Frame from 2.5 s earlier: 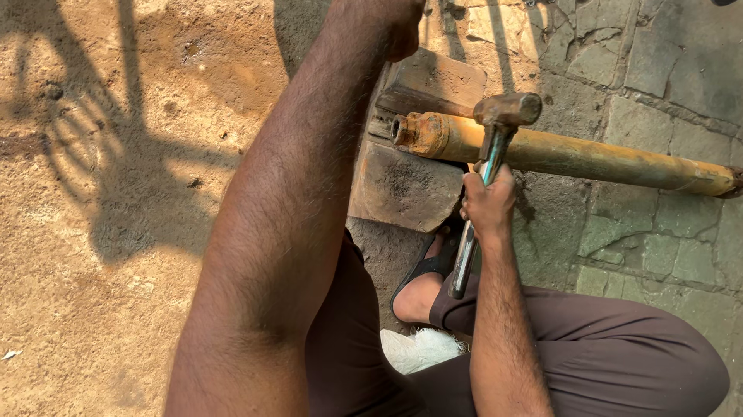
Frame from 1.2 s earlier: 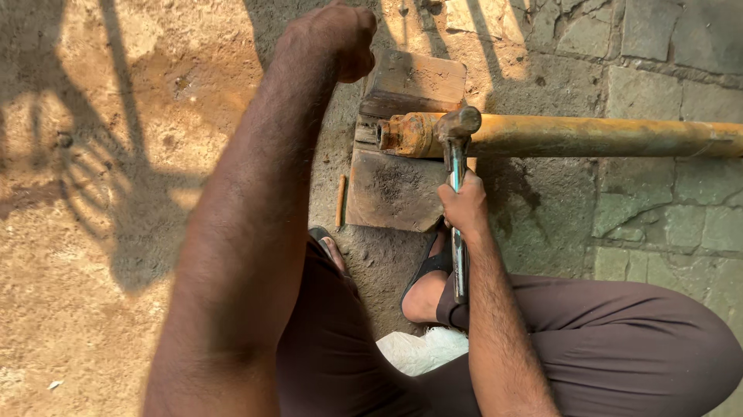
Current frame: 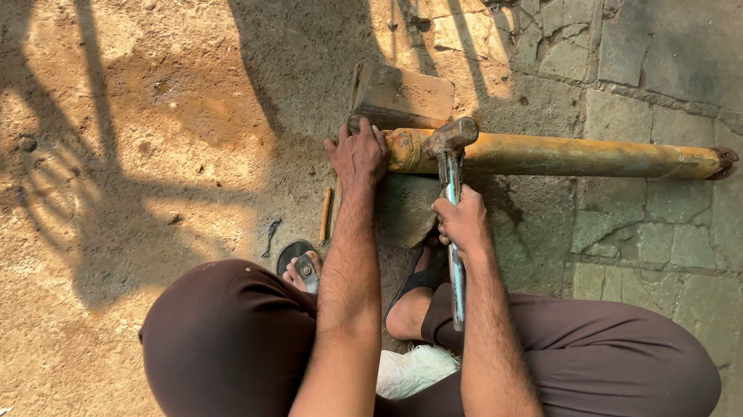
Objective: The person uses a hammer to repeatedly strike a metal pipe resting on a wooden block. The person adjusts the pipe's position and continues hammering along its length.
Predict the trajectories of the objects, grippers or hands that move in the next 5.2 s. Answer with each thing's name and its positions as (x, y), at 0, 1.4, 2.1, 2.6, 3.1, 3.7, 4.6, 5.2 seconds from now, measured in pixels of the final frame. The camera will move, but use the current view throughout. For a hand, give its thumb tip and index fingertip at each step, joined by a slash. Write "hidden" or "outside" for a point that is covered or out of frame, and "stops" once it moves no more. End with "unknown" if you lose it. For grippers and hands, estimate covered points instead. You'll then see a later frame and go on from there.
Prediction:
metal-handled hammer: (452, 185) (448, 184) (445, 191) (445, 192) (447, 188) (445, 189) (462, 172) (458, 174)
right hand: (438, 203)/(445, 202) (437, 200)/(442, 202) (435, 203)/(442, 207) (434, 205)/(441, 205) (438, 202)/(446, 204) (434, 202)/(442, 204) (439, 192)/(447, 187) (442, 192)/(454, 193)

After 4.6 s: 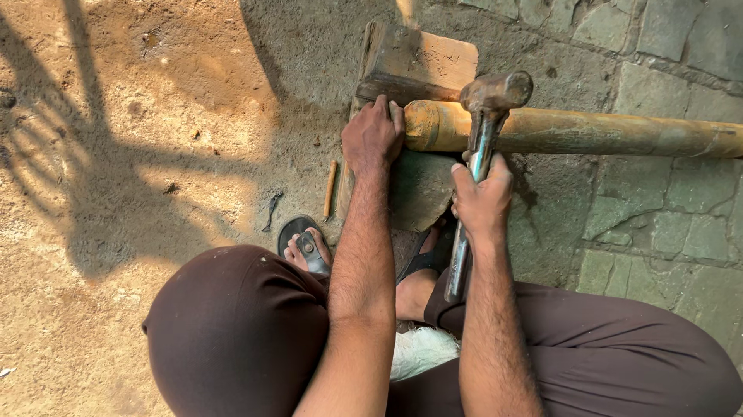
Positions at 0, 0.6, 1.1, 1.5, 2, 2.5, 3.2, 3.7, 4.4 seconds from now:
metal-handled hammer: (481, 151) (475, 153) (483, 147) (477, 155) (475, 157) (463, 148) (488, 141) (467, 162) (477, 152)
right hand: (454, 171)/(462, 166) (456, 171)/(469, 172) (460, 167)/(470, 168) (455, 170)/(466, 167) (457, 173)/(466, 169) (447, 161)/(462, 141) (470, 157)/(475, 145) (451, 167)/(459, 169) (457, 166)/(464, 169)

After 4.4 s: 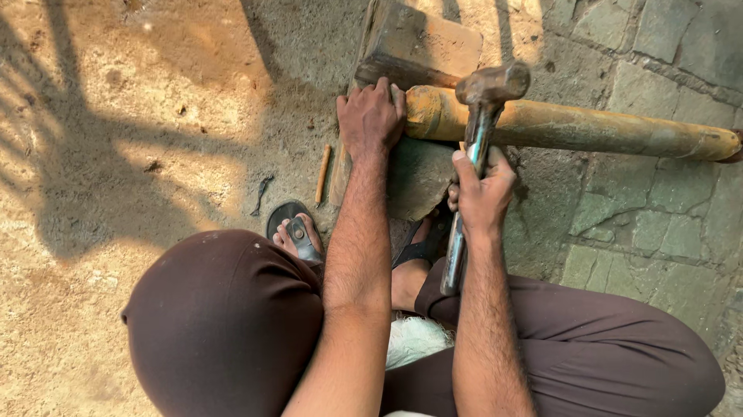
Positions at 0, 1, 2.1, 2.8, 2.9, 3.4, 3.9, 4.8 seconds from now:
metal-handled hammer: (476, 144) (469, 149) (471, 152) (481, 148) (466, 153) (436, 160) stops
left hand: (395, 87)/(383, 97) (395, 86)/(383, 95) (393, 87)/(383, 95) (393, 88)/(382, 93) (392, 87)/(381, 91) (386, 86)/(373, 95) (383, 86)/(367, 93) (388, 83)/(374, 83)
right hand: (456, 157)/(461, 160) (453, 156)/(461, 160) (454, 158)/(459, 163) (455, 160)/(464, 164) (448, 160)/(457, 165) (422, 162)/(431, 168) stops

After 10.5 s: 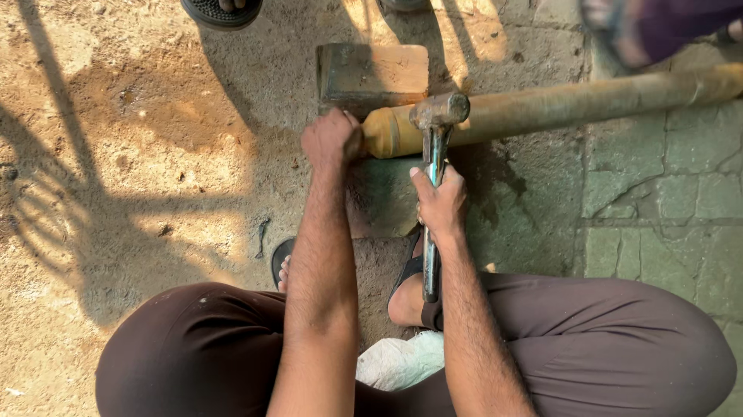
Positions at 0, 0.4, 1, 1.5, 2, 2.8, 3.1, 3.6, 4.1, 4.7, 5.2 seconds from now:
metal-handled hammer: (435, 164) (441, 153) (433, 155) (431, 155) (438, 142) (432, 151) (446, 145) (433, 147) (428, 146) (413, 147) (414, 147)
left hand: (344, 114)/(343, 132) (350, 114)/(341, 134) (350, 116)/(347, 133) (351, 115)/(348, 133) (351, 115)/(350, 132) (351, 115)/(348, 133) (353, 115)/(348, 132) (359, 116)/(348, 130) (363, 117)/(350, 137) (353, 118)/(342, 135) (355, 116)/(340, 129)
right hand: (414, 171)/(425, 182) (419, 158)/(431, 172) (419, 162)/(425, 169) (419, 164)/(422, 160) (433, 163)/(430, 125) (430, 161)/(425, 129) (443, 161)/(436, 126) (433, 157)/(426, 127) (427, 157)/(421, 126) (405, 159)/(406, 138) (407, 154)/(401, 146)

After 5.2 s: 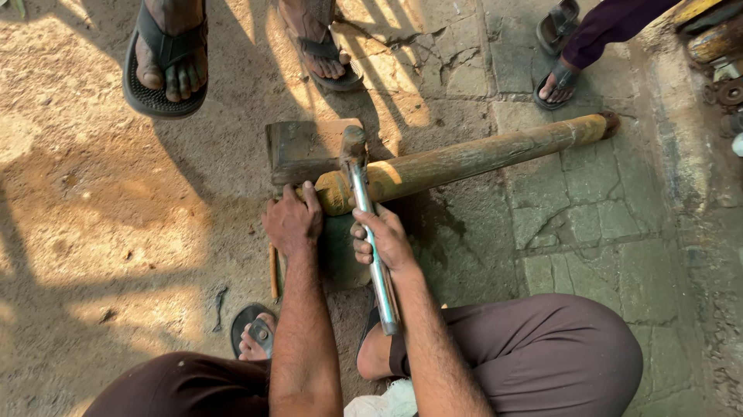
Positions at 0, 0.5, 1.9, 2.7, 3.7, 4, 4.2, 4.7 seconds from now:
metal-handled hammer: (363, 204) (375, 206) (369, 212) (364, 217) (370, 215) (376, 211) (374, 213) (379, 205)
right hand: (358, 211)/(351, 204) (365, 222)/(358, 201) (355, 235)/(361, 228) (342, 234)/(358, 237) (349, 240)/(363, 235) (358, 238)/(370, 234) (358, 236)/(366, 230) (373, 223)/(362, 208)

